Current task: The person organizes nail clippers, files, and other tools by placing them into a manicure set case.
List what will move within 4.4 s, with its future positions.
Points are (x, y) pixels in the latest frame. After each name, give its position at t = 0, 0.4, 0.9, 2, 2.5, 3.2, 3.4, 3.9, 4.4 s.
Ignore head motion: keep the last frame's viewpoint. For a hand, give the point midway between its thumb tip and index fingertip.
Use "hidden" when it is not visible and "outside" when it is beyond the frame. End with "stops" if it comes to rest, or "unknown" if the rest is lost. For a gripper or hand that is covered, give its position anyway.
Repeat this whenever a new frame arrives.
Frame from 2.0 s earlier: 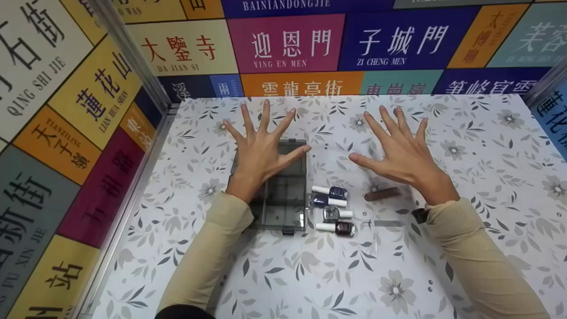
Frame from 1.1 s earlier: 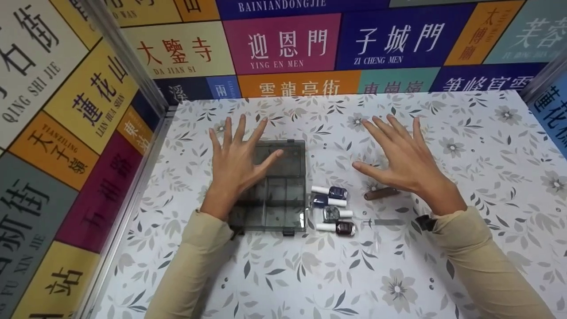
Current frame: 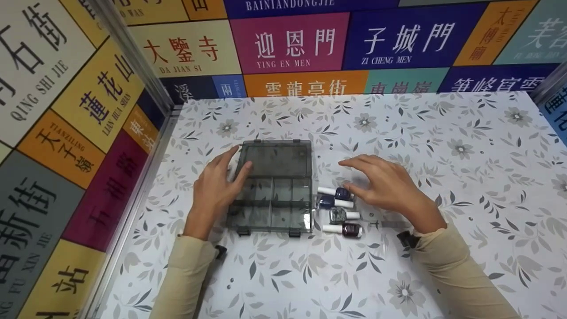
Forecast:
dark purple nail polish bottle with white cap: (338, 192) (338, 192) (338, 192) (336, 190) (337, 190) (337, 186) (337, 183) (328, 181) (317, 181)
left hand: (251, 151) (247, 154) (247, 161) (245, 173) stops
right hand: (348, 172) (348, 178) (346, 185) (345, 188) (344, 187) (346, 185) (347, 183) (338, 181) (326, 180)

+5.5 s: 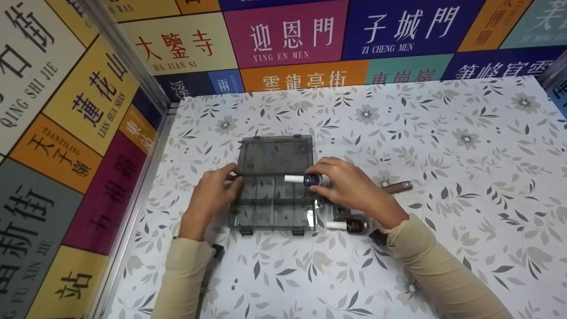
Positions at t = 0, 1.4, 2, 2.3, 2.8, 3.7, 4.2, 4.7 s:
dark purple nail polish bottle with white cap: (304, 179) (298, 182) (296, 185) stops
right hand: (313, 177) (305, 180) (305, 179) (308, 176) (321, 178) (331, 192) (329, 194) (328, 187)

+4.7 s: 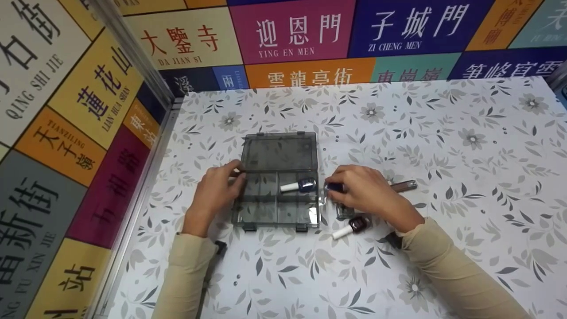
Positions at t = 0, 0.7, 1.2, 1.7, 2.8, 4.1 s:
navy blue nail polish bottle with white cap: (337, 187) (338, 185) (338, 180) (334, 173) (311, 183) (298, 185)
right hand: (332, 185) (338, 183) (338, 178) (332, 170) (309, 180) (294, 182)

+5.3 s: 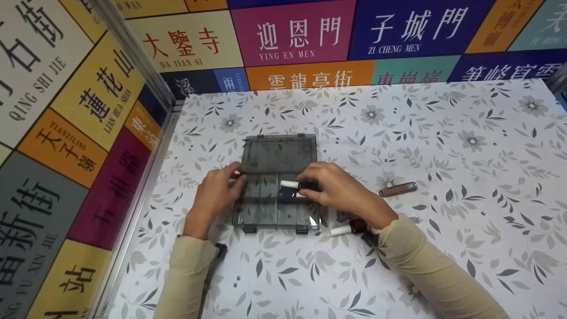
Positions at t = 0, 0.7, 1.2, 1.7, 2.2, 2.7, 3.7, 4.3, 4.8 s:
brown metal nail clipper: (398, 189) (398, 189) (398, 189) (398, 189) (398, 189) (398, 189) (397, 189) (396, 188) (386, 183)
right hand: (303, 184) (321, 182) (339, 182) (356, 187) (370, 192) (389, 190) (407, 185) (407, 184) (396, 181)

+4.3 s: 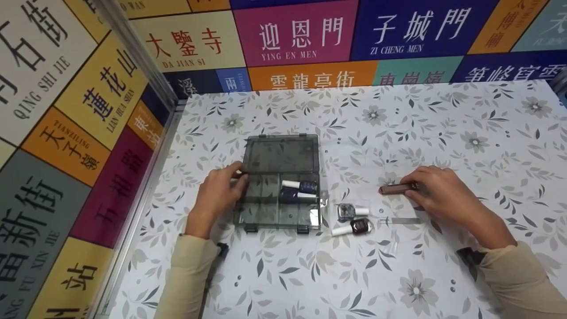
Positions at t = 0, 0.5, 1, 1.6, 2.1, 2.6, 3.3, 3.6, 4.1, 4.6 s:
brown metal nail clipper: (397, 188) (387, 183) (375, 183) (355, 188) (338, 191) (323, 189) (307, 192) (301, 194) (293, 194) (285, 194)
right hand: (408, 185) (398, 181) (386, 182) (367, 187) (348, 190) (335, 188) (316, 190) (310, 191) (303, 190) (293, 191)

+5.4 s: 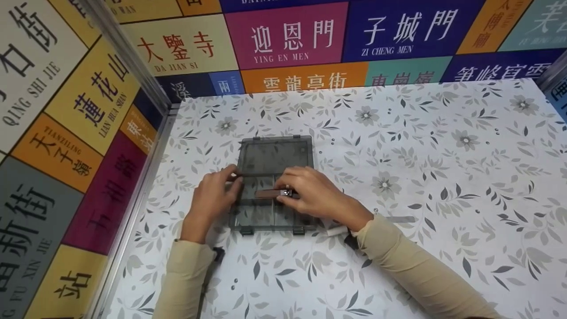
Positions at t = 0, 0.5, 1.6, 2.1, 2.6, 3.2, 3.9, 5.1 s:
brown metal nail clipper: (274, 193) (269, 191) (255, 191) stops
right hand: (281, 191) (277, 189) (265, 186) (264, 185) (276, 178) (292, 179) (311, 182) (338, 197)

